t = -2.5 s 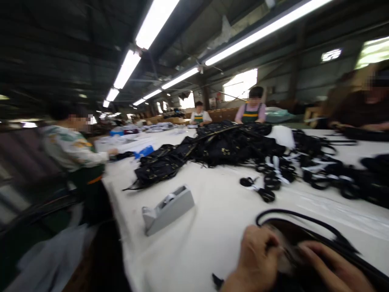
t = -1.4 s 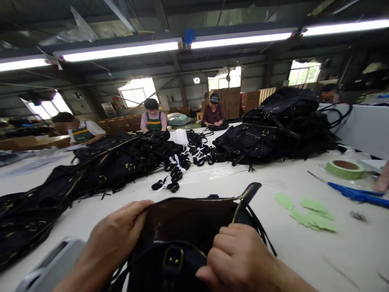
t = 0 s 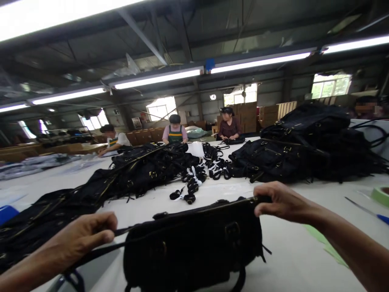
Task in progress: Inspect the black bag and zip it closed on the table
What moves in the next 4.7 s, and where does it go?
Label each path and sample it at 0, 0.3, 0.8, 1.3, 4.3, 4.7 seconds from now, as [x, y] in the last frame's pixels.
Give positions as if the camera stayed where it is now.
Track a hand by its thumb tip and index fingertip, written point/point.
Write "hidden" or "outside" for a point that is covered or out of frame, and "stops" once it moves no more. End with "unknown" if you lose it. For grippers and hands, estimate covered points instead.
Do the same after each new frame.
black handbag with gold zipper: [193, 247] [199, 260] [201, 256] [192, 262] [186, 266] [193, 269]
left hand: [125, 237]/[112, 243] [132, 261]/[119, 276] [106, 258]/[103, 265] outside [250, 290]/[247, 268] [238, 249]/[242, 245]
right hand: [253, 212]/[266, 211] [247, 224]/[264, 234] [244, 222]/[246, 217] outside [258, 240]/[265, 250] [254, 246]/[267, 256]

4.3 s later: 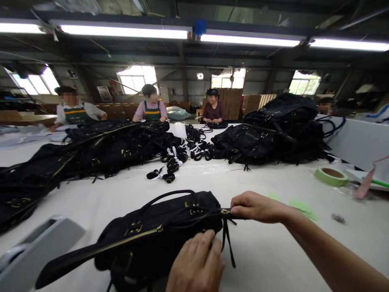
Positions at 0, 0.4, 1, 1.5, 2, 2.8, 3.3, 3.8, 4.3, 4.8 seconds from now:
black handbag with gold zipper: [159, 242] [166, 243] [177, 241] [174, 244] [149, 232] [165, 244] [171, 240] [175, 238] [174, 239] [170, 240]
left hand: [221, 253]/[219, 236] [212, 221]/[217, 217] [170, 226]/[169, 237] [145, 232]/[150, 233] [154, 244]/[158, 235] [149, 244]/[157, 230] [174, 228]/[179, 223] [174, 232]/[181, 229] [173, 232]/[179, 228] [173, 228]/[177, 231]
right hand: [231, 211]/[236, 219] [227, 216]/[237, 223] [236, 205]/[238, 205] [206, 215]/[196, 208] [161, 226]/[164, 235] [181, 219]/[185, 223] [198, 226]/[187, 221] [192, 224]/[189, 227] [197, 221]/[191, 230] [179, 224]/[186, 227]

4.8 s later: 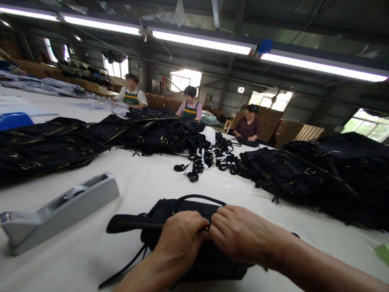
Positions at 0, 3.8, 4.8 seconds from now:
black handbag with gold zipper: [201, 243] [213, 230] [214, 235]
left hand: [203, 232]/[206, 237] [127, 199]/[129, 198] unknown
right hand: [215, 232]/[220, 239] [259, 208]/[257, 202] [231, 195]/[229, 190]

